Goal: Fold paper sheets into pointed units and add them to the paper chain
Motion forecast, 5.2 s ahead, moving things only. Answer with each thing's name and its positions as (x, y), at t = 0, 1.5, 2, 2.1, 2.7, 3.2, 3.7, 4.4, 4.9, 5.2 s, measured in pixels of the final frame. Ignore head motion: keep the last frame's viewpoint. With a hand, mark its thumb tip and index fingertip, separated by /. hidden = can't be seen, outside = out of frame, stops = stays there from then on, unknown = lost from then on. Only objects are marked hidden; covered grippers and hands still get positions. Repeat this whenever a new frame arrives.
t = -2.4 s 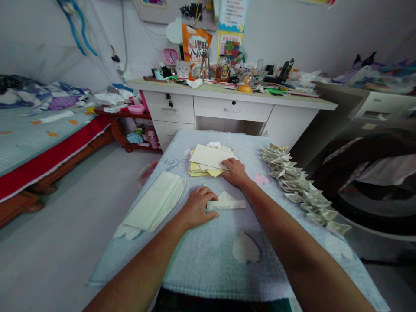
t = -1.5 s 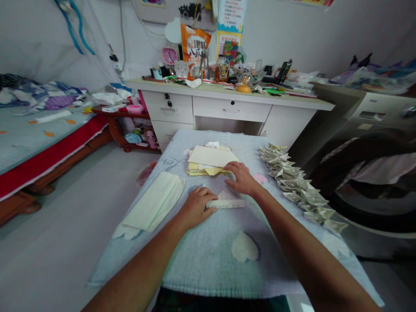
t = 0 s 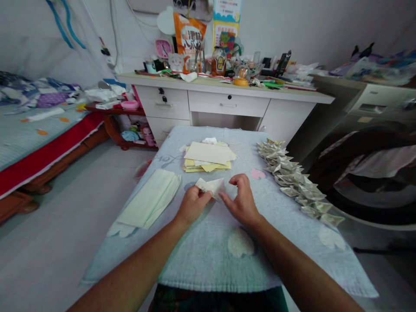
folded cream paper unit: (212, 186) (217, 191) (218, 191) (219, 191) (220, 195) (222, 195) (216, 198) (219, 197) (217, 198) (218, 203)
left hand: (214, 193)/(213, 194) (217, 197)/(218, 185) (212, 197)/(218, 188) (212, 197)/(218, 189) (214, 200)/(218, 186) (213, 201)/(219, 187) (210, 191)/(215, 184) (209, 194)/(216, 187) (216, 195)/(216, 186) (219, 199)/(217, 187)
right hand: (220, 194)/(227, 185) (223, 200)/(222, 195) (223, 197)/(224, 190) (221, 195)/(224, 190) (224, 196)/(222, 192) (225, 193)/(222, 190) (226, 199)/(220, 189) (226, 199)/(221, 188) (225, 192)/(228, 187) (223, 192)/(224, 195)

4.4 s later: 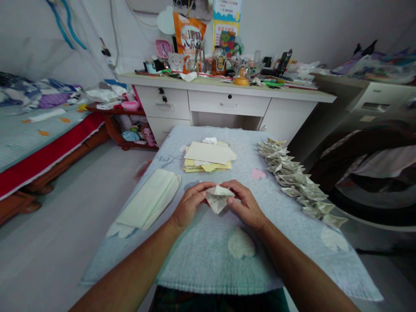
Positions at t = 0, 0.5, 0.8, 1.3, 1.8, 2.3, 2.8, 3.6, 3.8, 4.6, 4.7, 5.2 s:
folded cream paper unit: (218, 198) (217, 199) (218, 203) (218, 203) (221, 200) (217, 198) (215, 200) (216, 200) (215, 200) (212, 193) (212, 190) (213, 187)
left hand: (208, 195)/(216, 187) (216, 196)/(216, 187) (219, 200)/(217, 187) (218, 197)/(215, 199) (216, 196)/(215, 186) (214, 200)/(216, 194) (211, 200)/(219, 196) (211, 203)/(216, 206) (211, 204)/(215, 206) (211, 198)/(213, 184) (213, 197)/(211, 179) (215, 195)/(215, 185)
right hand: (226, 200)/(221, 188) (225, 192)/(228, 187) (223, 192)/(224, 195) (224, 193)/(226, 197) (226, 189)/(227, 191) (230, 199)/(222, 197) (224, 200)/(220, 201) (221, 204)/(218, 203) (218, 205)/(217, 203) (216, 209)/(217, 205) (217, 205)/(218, 202) (219, 199)/(218, 195)

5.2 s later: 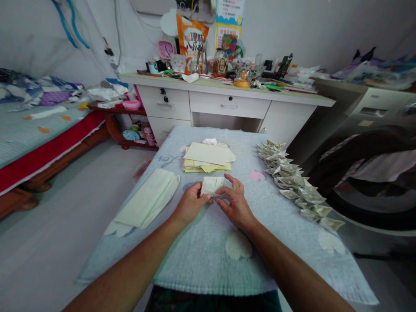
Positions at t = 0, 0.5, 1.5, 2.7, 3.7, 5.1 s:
folded cream paper unit: (212, 187) (210, 187) (211, 194) (212, 201) stops
left hand: (214, 195)/(214, 186) (215, 196)/(213, 182) (212, 197)/(206, 177) (210, 210)/(213, 209) (210, 206)/(214, 205) (211, 206)/(212, 207)
right hand: (218, 200)/(216, 196) (216, 199)/(222, 185) (218, 206)/(219, 199) (223, 211)/(218, 207) (223, 207)/(218, 206) (221, 208)/(217, 206)

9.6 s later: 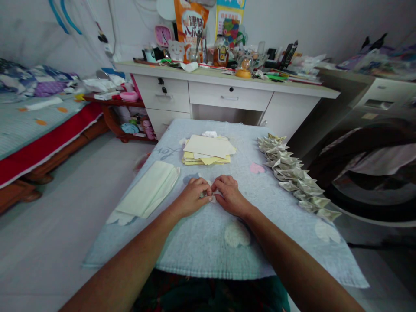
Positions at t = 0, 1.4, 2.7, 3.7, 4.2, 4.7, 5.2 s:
folded cream paper unit: (212, 195) (211, 192) (213, 193) (216, 195) (219, 190) (217, 192) (215, 196)
left hand: (211, 198)/(210, 198) (208, 196)/(210, 196) (205, 198)/(211, 198) (212, 189)/(213, 192) (217, 199)/(217, 186) (213, 191)/(211, 189) (215, 188)/(215, 189)
right hand: (218, 196)/(213, 192) (214, 199)/(215, 196) (221, 202)/(215, 197) (217, 189)/(217, 191) (223, 183)/(222, 187) (222, 186)/(218, 189) (218, 190)/(218, 192)

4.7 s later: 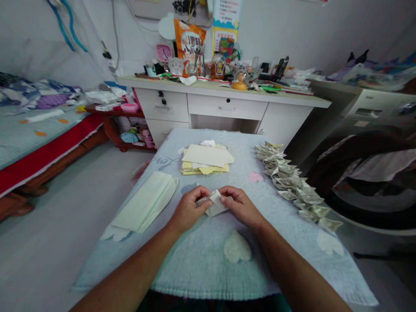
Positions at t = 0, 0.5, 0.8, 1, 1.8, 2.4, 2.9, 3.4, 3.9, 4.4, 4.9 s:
folded cream paper unit: (216, 204) (213, 208) (212, 207) (212, 207) (210, 208) (210, 210) (205, 205) (205, 203) (213, 202) (216, 204) (227, 194)
left hand: (211, 202)/(209, 199) (214, 199)/(213, 200) (212, 198)/(212, 199) (213, 199)/(213, 200) (212, 199)/(211, 200) (211, 198)/(210, 200) (206, 192)/(204, 197) (204, 189)/(201, 192) (213, 198)/(208, 201) (213, 198)/(210, 202) (210, 196)/(208, 194)
right hand: (220, 197)/(216, 200) (217, 201)/(217, 203) (215, 201)/(217, 205) (215, 201)/(217, 206) (212, 201)/(213, 208) (211, 201)/(214, 209) (212, 198)/(214, 207) (218, 196)/(217, 195) (214, 197)/(216, 199) (218, 194)/(218, 199) (232, 184)/(233, 190)

